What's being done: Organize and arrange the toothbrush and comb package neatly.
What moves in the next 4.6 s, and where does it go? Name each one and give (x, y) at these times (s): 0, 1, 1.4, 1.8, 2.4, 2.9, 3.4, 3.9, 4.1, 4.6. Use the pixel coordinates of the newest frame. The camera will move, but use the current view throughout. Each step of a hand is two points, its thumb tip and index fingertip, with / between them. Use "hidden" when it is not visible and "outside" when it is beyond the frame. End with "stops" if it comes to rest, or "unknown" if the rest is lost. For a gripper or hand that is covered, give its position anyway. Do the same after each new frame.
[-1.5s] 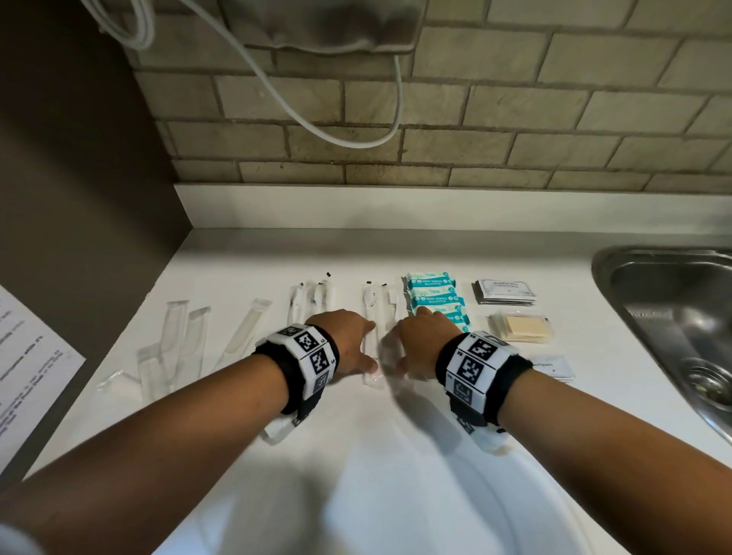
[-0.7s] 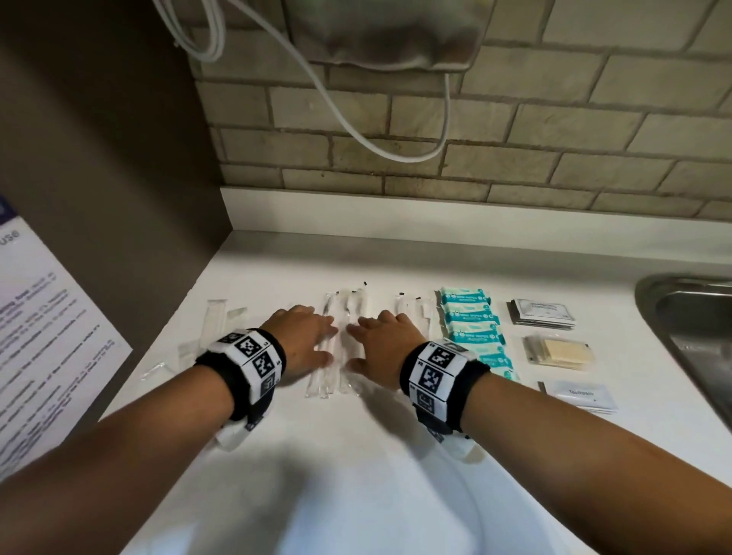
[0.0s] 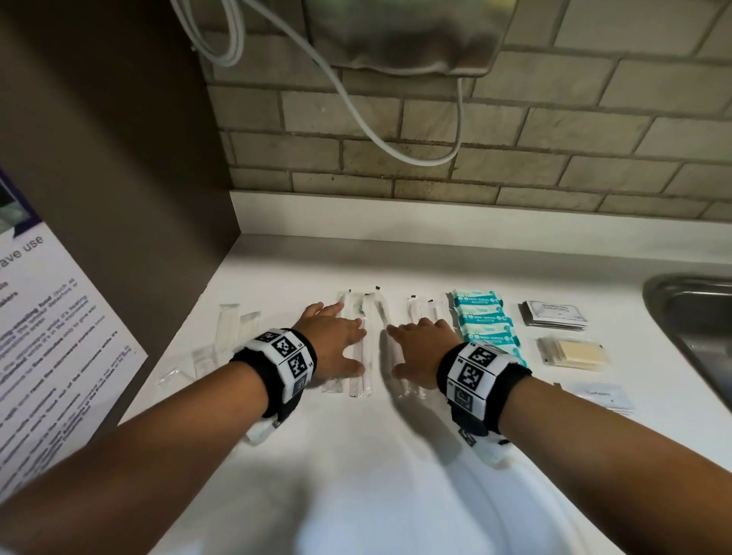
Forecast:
wrapped white toothbrush: (342, 341) (337, 341) (341, 347) (328, 316) stops
wrapped white toothbrush: (358, 343) (369, 343) (366, 342) (362, 316) stops
wrapped white toothbrush: (373, 339) (388, 326) (388, 324) (381, 315) stops
comb in clear wrapper: (290, 346) (290, 346) (290, 346) (290, 346) (269, 340) (258, 344) (242, 319) stops
comb in clear wrapper: (248, 328) (248, 328) (248, 328) (248, 328) (248, 328) (248, 328) (223, 364) (269, 330) (283, 316) hidden
comb in clear wrapper: (226, 331) (226, 331) (226, 331) (226, 331) (226, 331) (226, 331) (226, 331) (226, 331) (226, 331) (268, 300)
comb in clear wrapper: (205, 362) (205, 362) (205, 362) (204, 378) (204, 403) (200, 392) (185, 392) (240, 338) (254, 330) (252, 322)
comb in clear wrapper: (174, 378) (174, 378) (174, 378) hidden hidden hidden hidden hidden hidden (222, 319)
left hand: (368, 365)/(365, 330) (353, 352)/(350, 317) (347, 373)/(347, 333) (280, 313)/(285, 307) (224, 387)/(182, 393) (211, 389)/(181, 389) (194, 390)/(172, 378) (228, 326)/(216, 310) (243, 317)/(232, 308) (217, 318)/(223, 303)
right hand: (391, 367)/(387, 325) (362, 355)/(365, 323) (358, 377)/(365, 351) (334, 344)/(334, 334) (270, 346)/(282, 329) (281, 334)/(292, 328) (223, 370)/(215, 357) (265, 370)/(263, 359) (271, 356)/(274, 348) (252, 345)/(247, 347)

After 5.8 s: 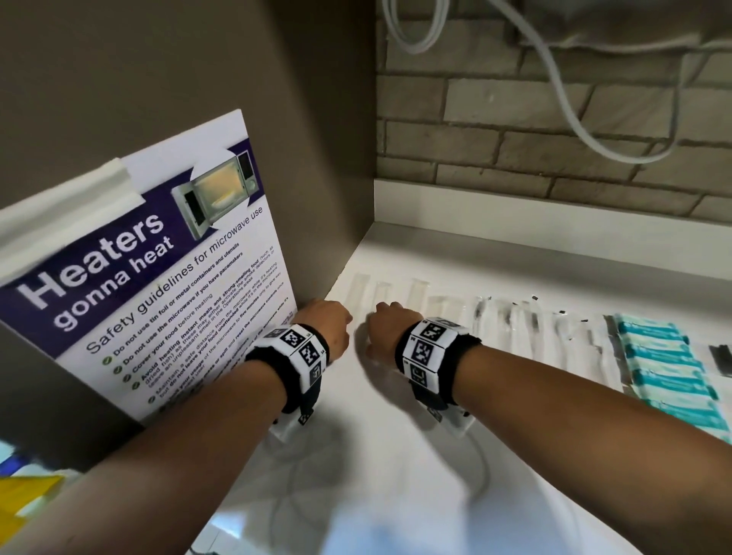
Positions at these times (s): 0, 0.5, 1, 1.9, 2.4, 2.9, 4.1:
comb in clear wrapper: (453, 311) (453, 311) (456, 333) (449, 331) (455, 332) (453, 327) (454, 308)
comb in clear wrapper: (433, 309) (433, 309) (433, 324) (424, 331) (424, 328) stops
comb in clear wrapper: (415, 300) (415, 300) (415, 300) (413, 321) (411, 305) (409, 302) (401, 320)
comb in clear wrapper: (353, 300) (356, 299) (367, 292) stops
left hand: (342, 328)/(347, 314) (342, 328)/(347, 317) (378, 310)/(390, 305) (405, 344)/(399, 340) (429, 349)/(432, 322) (431, 350)/(434, 322) (395, 343)/(404, 317)
right hand: (372, 343)/(374, 327) (373, 344)/(375, 330) (412, 341)/(419, 314) (431, 347)/(436, 329) (440, 363)/(449, 345) (444, 367)/(453, 341) (419, 357)/(427, 349)

